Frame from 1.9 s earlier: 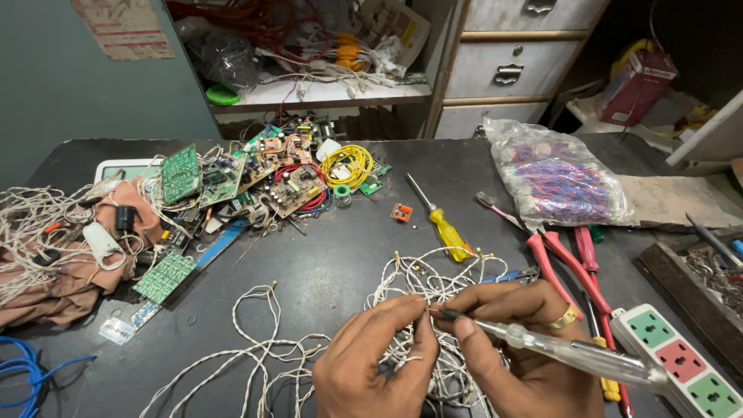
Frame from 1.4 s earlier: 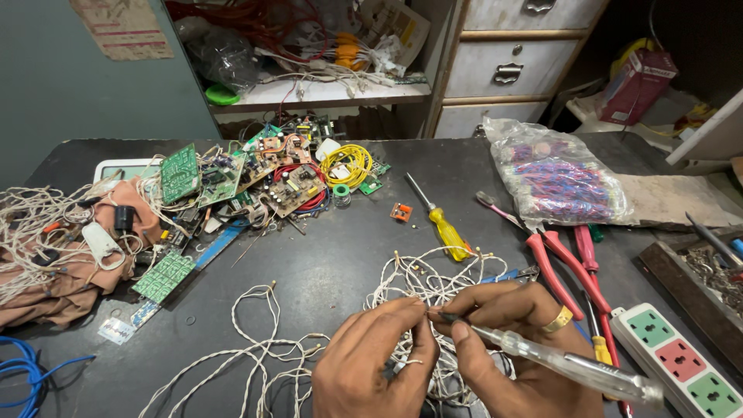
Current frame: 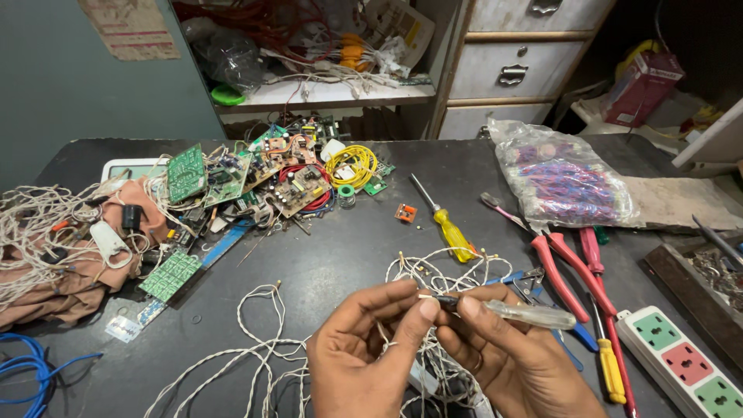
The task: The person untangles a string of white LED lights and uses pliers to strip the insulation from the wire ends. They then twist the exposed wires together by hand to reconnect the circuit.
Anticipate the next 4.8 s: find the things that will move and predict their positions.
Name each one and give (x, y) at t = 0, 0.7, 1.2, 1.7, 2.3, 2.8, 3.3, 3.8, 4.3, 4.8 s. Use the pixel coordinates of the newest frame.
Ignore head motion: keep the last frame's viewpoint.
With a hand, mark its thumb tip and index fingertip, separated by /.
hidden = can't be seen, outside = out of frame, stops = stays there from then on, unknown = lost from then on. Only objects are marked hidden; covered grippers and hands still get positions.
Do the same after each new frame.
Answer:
clear-handled tester screwdriver: (502, 309) (507, 310) (507, 310) (508, 313) (504, 313) (499, 313) (585, 275) (578, 286) (569, 300) (569, 300)
left hand: (425, 310)/(410, 282) (428, 311)/(431, 296) (427, 310)/(427, 297) (428, 311)/(429, 297) (429, 312)/(428, 292) (428, 310)/(425, 294) (411, 304)/(410, 293) (406, 304)/(412, 291) (427, 325)/(437, 313) (328, 267)/(408, 292)
right hand: (474, 305)/(464, 302) (479, 305)/(474, 302) (478, 303)/(471, 303) (478, 307)/(473, 306) (477, 309)/(474, 303) (471, 309)/(466, 306) (543, 285)/(547, 296) (522, 294)/(524, 282) (448, 338)/(436, 302) (455, 330)/(443, 313)

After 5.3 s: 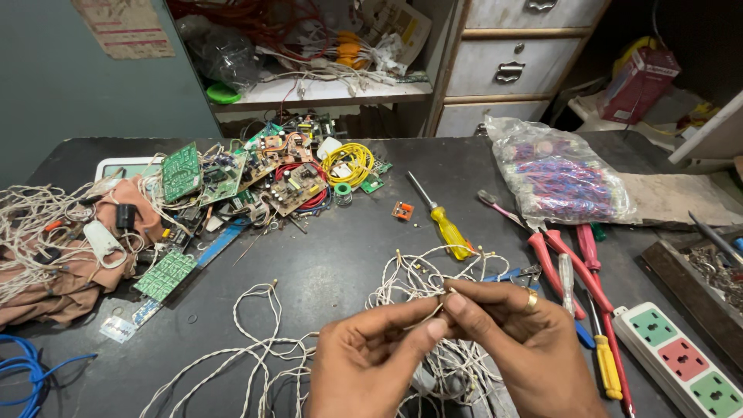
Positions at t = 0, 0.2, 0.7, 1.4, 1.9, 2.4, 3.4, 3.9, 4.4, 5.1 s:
left hand: (437, 323)/(438, 300) (421, 315)/(425, 295) (418, 311)/(422, 289) (421, 311)/(424, 290) (419, 313)/(423, 292) (420, 320)/(420, 295) (425, 317)/(424, 304) (431, 313)/(433, 292) (424, 312)/(428, 297) (433, 324)/(432, 310)
right hand: (465, 313)/(453, 290) (470, 313)/(453, 289) (465, 321)/(448, 299) (463, 320)/(444, 299) (461, 322)/(443, 302) (454, 329)/(436, 314) (450, 333)/(437, 316) (453, 323)/(440, 310) (459, 323)/(447, 296) (453, 335)/(448, 319)

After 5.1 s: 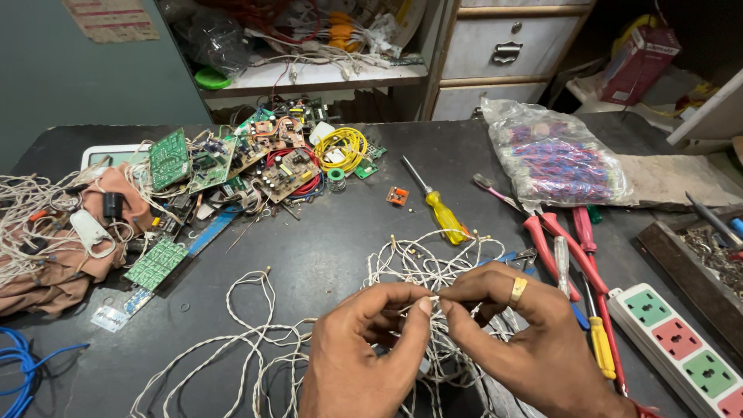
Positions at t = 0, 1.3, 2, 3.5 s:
white LED string lights: (432, 323) (419, 313) (428, 319) (432, 311)
left hand: (427, 307)/(425, 292) (384, 280)/(379, 277) (416, 290)/(415, 281) (406, 291)/(405, 287)
right hand: (447, 317)/(442, 301) (446, 311)/(436, 293) (445, 297)/(430, 284) (499, 249)/(496, 254)

